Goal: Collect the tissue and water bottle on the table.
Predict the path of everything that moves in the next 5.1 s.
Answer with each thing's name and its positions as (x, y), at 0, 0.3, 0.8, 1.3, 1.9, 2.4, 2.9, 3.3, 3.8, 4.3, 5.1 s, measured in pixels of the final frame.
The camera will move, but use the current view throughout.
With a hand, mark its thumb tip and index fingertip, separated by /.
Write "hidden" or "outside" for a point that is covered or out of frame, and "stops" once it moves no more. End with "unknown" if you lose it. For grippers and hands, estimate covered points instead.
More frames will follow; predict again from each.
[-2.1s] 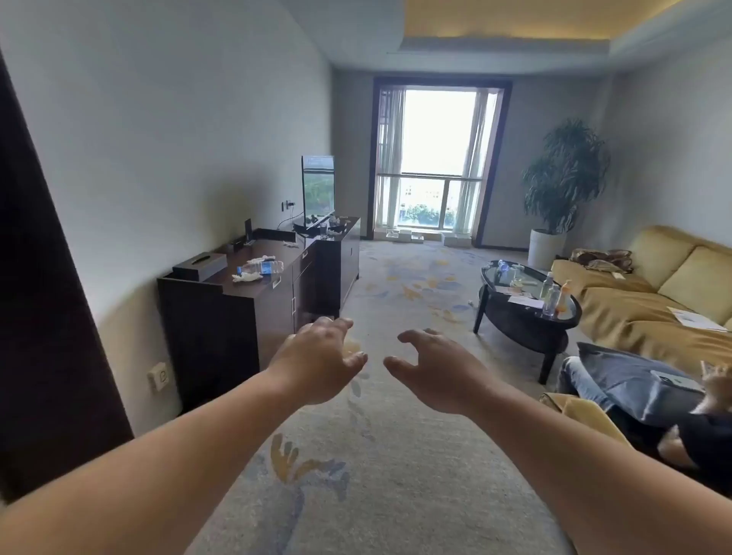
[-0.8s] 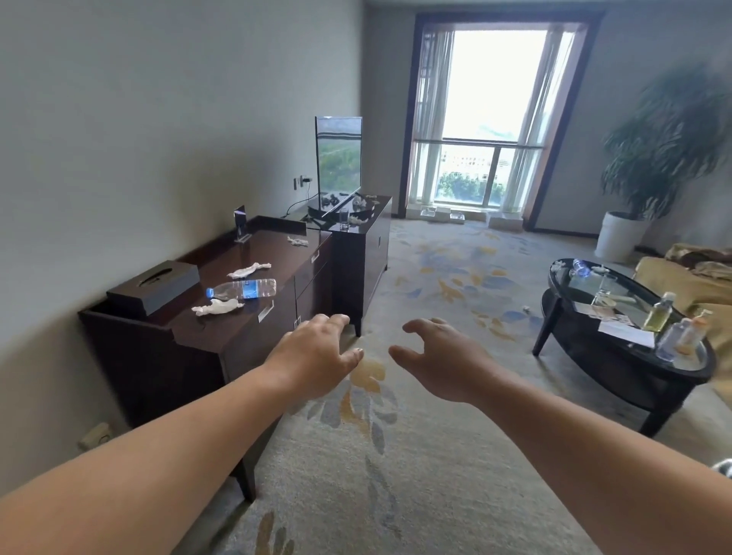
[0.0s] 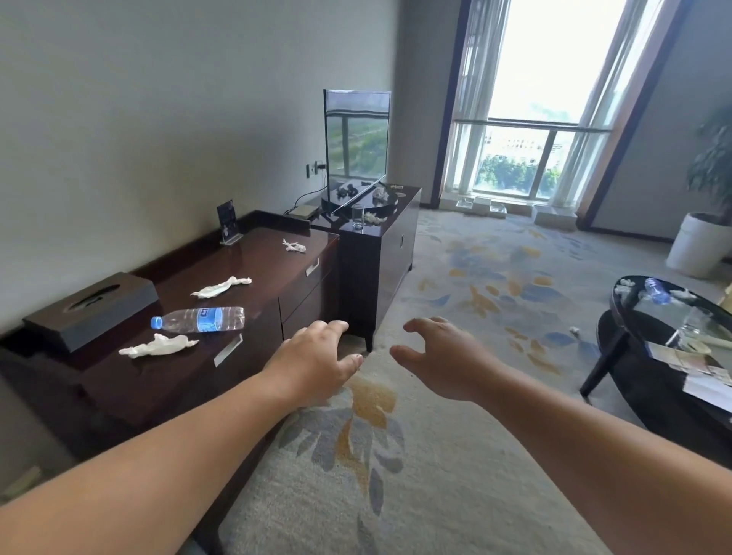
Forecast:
crumpled white tissue: (159, 346) (159, 346) (159, 346) (159, 346) (159, 346) (159, 346) (157, 345) (161, 345) (186, 287) (197, 280) (222, 241)
long crumpled white tissue: (222, 287) (222, 287) (222, 287) (222, 287) (222, 287) (222, 287) (222, 287) (222, 287) (222, 287) (210, 299) (217, 242)
left hand: (361, 349)/(346, 317) (333, 305)/(320, 284) (292, 265)/(281, 254) (251, 254)/(236, 248) (169, 287)/(145, 287) (168, 322)/(140, 320) (190, 340)/(160, 339) (141, 340)/(148, 339) (168, 277)/(175, 279) (191, 271)/(188, 283) (216, 233)/(217, 227)
right hand: (390, 340)/(403, 315) (352, 299)/(364, 282) (303, 258)/(313, 254) (275, 241)/(275, 235) (204, 262)/(201, 260) (194, 277)/(188, 277) (203, 285)/(193, 286) (215, 283)/(203, 280) (218, 282)/(204, 278) (217, 296)/(201, 295) (220, 247)/(215, 245)

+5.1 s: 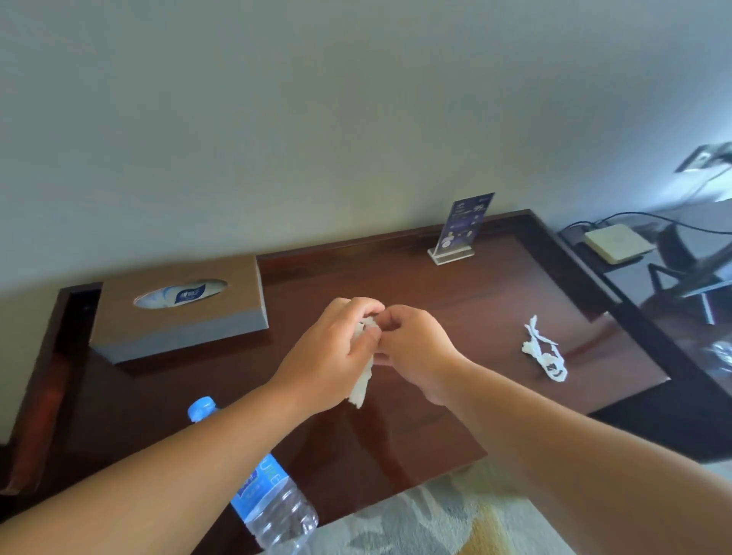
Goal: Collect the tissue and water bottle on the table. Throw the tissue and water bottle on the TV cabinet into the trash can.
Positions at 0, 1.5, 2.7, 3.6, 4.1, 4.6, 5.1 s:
clear plastic water bottle with blue cap: (257, 482) (257, 482) (257, 482) (258, 476) (250, 462) (306, 432) (531, 411)
crumpled white tissue: (363, 368) (542, 375) (291, 484) outside outside outside (486, 486)
twisted white tissue strip: (544, 351) (528, 371) hidden hidden hidden hidden hidden
left hand: (372, 324)/(387, 308) (509, 346)/(508, 356) (256, 421)/(275, 415) (133, 510)/outside (139, 505)/(128, 528) (238, 435)/(212, 451) (417, 406)/(449, 391)
right hand: (373, 341)/(364, 332) (550, 362)/(536, 358) (325, 370)/(317, 372) (200, 510)/(247, 430) (203, 488)/(241, 428) (253, 448)/(290, 393) (503, 400)/(519, 360)

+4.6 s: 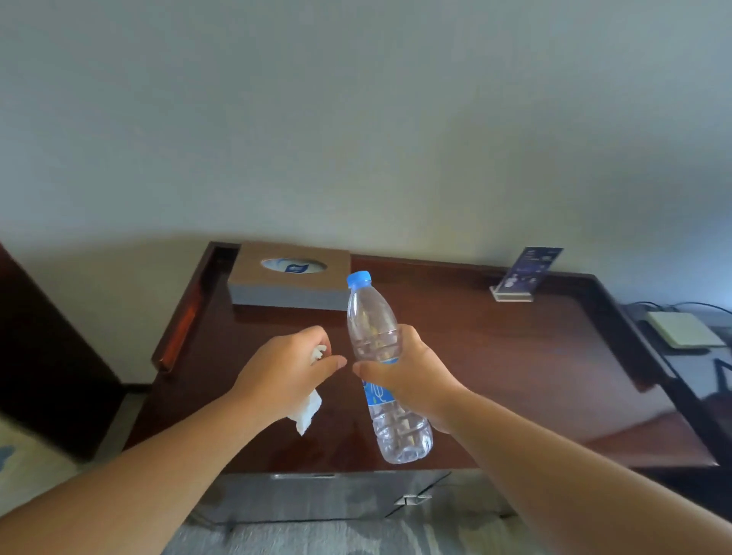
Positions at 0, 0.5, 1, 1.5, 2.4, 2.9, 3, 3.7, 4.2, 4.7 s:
clear plastic water bottle with blue cap: (385, 370) (569, 400) outside outside outside outside outside outside outside outside
crumpled white tissue: (310, 400) (482, 390) outside outside outside outside outside outside outside outside
left hand: (342, 353)/(322, 359) (475, 373)/(503, 367) outside outside outside outside outside outside outside outside
right hand: (353, 362)/(378, 341) (547, 375)/(565, 360) outside outside outside outside outside outside outside outside

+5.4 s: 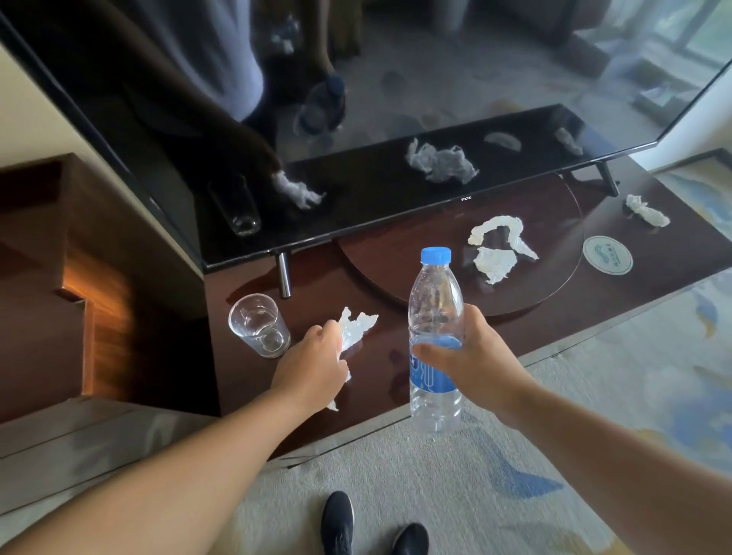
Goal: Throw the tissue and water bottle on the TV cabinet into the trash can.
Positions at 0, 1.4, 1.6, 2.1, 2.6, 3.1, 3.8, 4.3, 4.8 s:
clear plastic water bottle with blue cap: (436, 341) (625, 285) (656, 272) outside (719, 246) (642, 224) (639, 226) (649, 216) (665, 211)
crumpled white tissue: (337, 387) (411, 298) (441, 293) (546, 315) (516, 311) (491, 293) (495, 310) (527, 271) (533, 246)
white tissue wad: (495, 264) (495, 264) (495, 264) (495, 264) (495, 264) (495, 264) (509, 279) (535, 234) hidden
curved white tissue strip: (503, 228) (503, 228) (503, 228) (503, 228) (503, 228) (503, 228) (503, 228) (503, 228) (518, 239)
left hand: (333, 358)/(335, 348) (430, 260)/(450, 255) (468, 253)/(483, 251) (559, 275)/(566, 270) (527, 268)/(541, 250) (505, 254)/(520, 238) (492, 277)/(498, 273) (527, 236)/(535, 229) (532, 212)/(543, 205)
right hand: (411, 343)/(437, 321) (584, 277)/(634, 247) (616, 264)/(669, 236) outside (698, 245)/(712, 225) (621, 223)/(639, 206) (623, 227)/(633, 210) (633, 214)/(642, 198) (650, 207)/(658, 191)

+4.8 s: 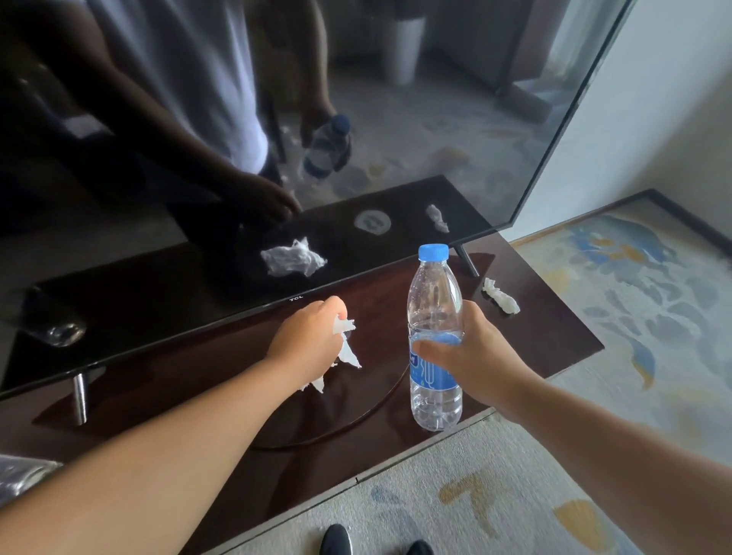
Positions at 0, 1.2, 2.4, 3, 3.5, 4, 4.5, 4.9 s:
clear plastic water bottle with blue cap: (435, 339) (453, 321) (722, 324) (675, 263) (638, 251) (636, 255) (671, 228) outside
crumpled white tissue: (324, 368) (343, 355) (513, 361) (510, 322) (499, 328) (504, 337) (527, 305) (580, 264)
curved white tissue strip: (345, 343) (369, 324) hidden hidden hidden hidden hidden hidden
small rolled white tissue: (500, 296) (500, 296) (500, 296) (500, 296) (500, 296) (510, 314) (540, 282) hidden
left hand: (324, 330)/(340, 320) (359, 327)/(348, 327) (530, 315)/(521, 324) (525, 289)/(529, 284) (515, 297)/(515, 281) (503, 313)/(505, 307) (537, 279)/(538, 279) (596, 234)/(600, 233)
right hand: (412, 339)/(436, 312) (430, 321)/(457, 296) (642, 319)/(656, 293) (618, 273)/(630, 256) (593, 265)/(605, 256) (595, 270)/(604, 263) (618, 243)/(636, 232) (693, 208)/(713, 194)

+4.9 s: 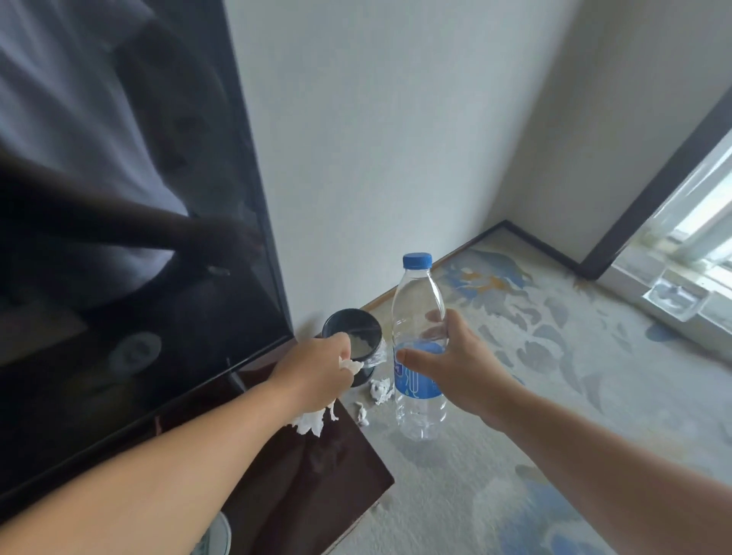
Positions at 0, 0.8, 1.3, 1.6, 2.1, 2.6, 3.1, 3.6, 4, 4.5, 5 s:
clear plastic water bottle with blue cap: (419, 347) (464, 286) (425, 266) (407, 260) (384, 272) (364, 301) (358, 333) (342, 343) stops
crumpled white tissue: (320, 410) (405, 350) (388, 308) (378, 300) (365, 291) (354, 318) (351, 344) (352, 346) stops
left hand: (339, 365)/(343, 363) (460, 285)/(446, 296) (412, 242)/(414, 243) (390, 237)/(387, 231) (381, 244)/(364, 236) (362, 281)/(346, 272) (355, 314)/(343, 306) (359, 306)/(346, 300) (373, 304)/(358, 299) (384, 355)/(370, 351) (381, 395)/(370, 391)
right hand: (397, 346)/(423, 321) (514, 258)/(520, 244) (453, 225)/(457, 211) (429, 212)/(429, 197) (406, 221)/(397, 207) (376, 263)/(370, 248) (366, 305)/(356, 288) (377, 288)/(370, 277) (394, 282)/(387, 277) (412, 333)/(406, 325) (403, 370)/(398, 362)

